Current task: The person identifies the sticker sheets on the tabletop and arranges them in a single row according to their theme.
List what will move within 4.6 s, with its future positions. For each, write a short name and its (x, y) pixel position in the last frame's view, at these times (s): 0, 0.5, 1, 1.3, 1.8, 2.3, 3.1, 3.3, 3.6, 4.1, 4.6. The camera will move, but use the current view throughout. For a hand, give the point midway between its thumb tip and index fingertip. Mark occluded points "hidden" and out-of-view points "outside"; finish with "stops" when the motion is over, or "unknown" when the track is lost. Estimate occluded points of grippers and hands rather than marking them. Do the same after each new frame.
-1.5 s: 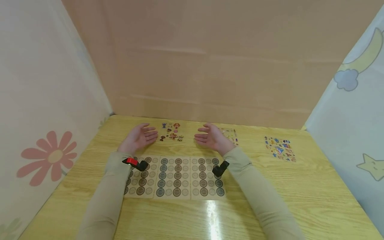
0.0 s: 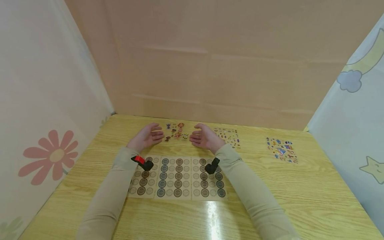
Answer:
clear sticker sheet with large cartoon characters: (177, 132) (178, 133) (179, 132) (182, 131) (188, 130) (202, 141) (225, 165) (231, 171) (239, 179) (246, 182) (247, 182)
left hand: (160, 126) (163, 129) (166, 132) (172, 136) (182, 142) (188, 146) (212, 168) (217, 173) (224, 177) (231, 182) (231, 179)
right hand: (196, 130) (193, 135) (192, 132) (192, 131) (202, 137) (222, 149) (247, 166) (254, 172) (261, 177) (267, 182) (270, 179)

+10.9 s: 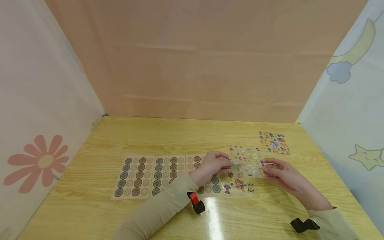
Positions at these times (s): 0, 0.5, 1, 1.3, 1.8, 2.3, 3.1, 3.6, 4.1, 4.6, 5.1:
clear sticker sheet with tiny multicolored stickers: (247, 161) (263, 171) (268, 174) stops
left hand: (237, 162) (252, 173) (259, 180) (261, 181) (264, 181) (266, 183) (258, 173) (255, 170) (255, 170) (255, 171) (259, 163)
right hand: (267, 166) (287, 173) (293, 175) (294, 176) (297, 178) (298, 181) (299, 180) (300, 180) (302, 181) (298, 181) (307, 176)

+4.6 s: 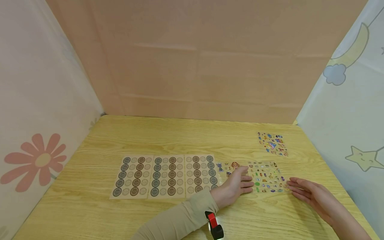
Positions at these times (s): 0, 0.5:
left hand: (253, 171) (257, 163)
right hand: (296, 181) (304, 176)

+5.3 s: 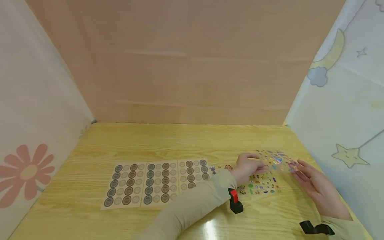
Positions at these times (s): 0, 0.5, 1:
clear sticker sheet with blue and orange stickers: (277, 161) (287, 171) (290, 176)
left hand: (267, 161) (277, 170) (282, 176)
right hand: (304, 165) (306, 185) (318, 181)

